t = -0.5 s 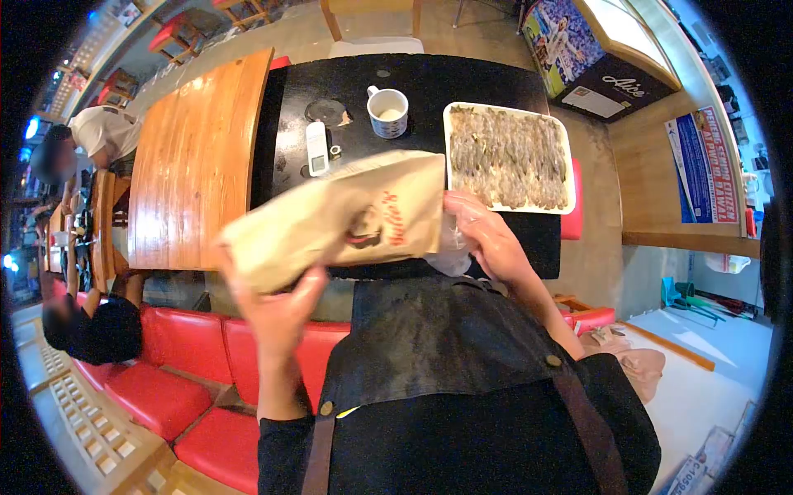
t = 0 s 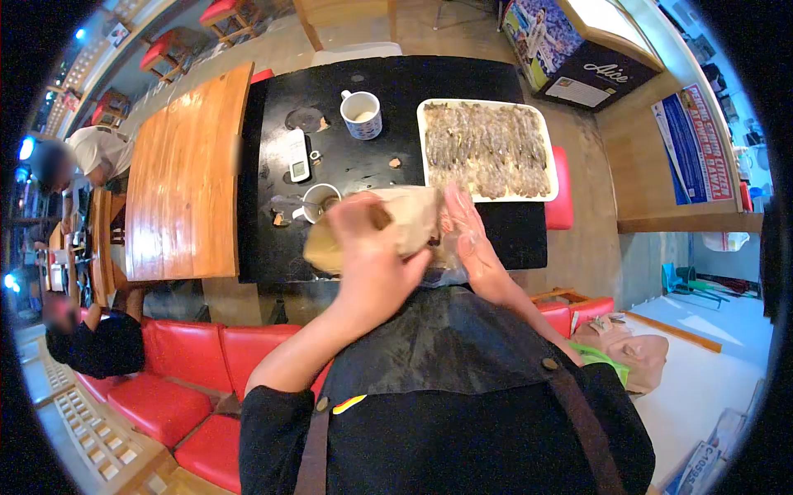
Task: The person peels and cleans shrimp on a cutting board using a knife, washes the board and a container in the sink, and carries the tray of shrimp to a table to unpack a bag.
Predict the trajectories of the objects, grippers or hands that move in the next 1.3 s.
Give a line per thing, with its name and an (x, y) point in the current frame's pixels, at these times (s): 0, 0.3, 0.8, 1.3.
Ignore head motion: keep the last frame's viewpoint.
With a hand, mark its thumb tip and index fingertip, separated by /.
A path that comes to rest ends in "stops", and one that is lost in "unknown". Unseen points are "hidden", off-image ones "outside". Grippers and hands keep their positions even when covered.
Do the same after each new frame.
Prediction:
brown paper bag: (378, 226) (404, 242) (445, 246) (443, 233)
clear plastic bag: (446, 257) (413, 236) (454, 237) (453, 223)
dark mug with white handle and spoon: (321, 203) (321, 203) (324, 205) (353, 155)
left hand: (415, 251)/(405, 220) (440, 274)/(434, 246) (310, 215)/(295, 195) (341, 148)/(341, 119)
right hand: (456, 234)/(443, 195) (481, 229)/(452, 211) (539, 214)/(513, 222) (537, 213)/(514, 219)

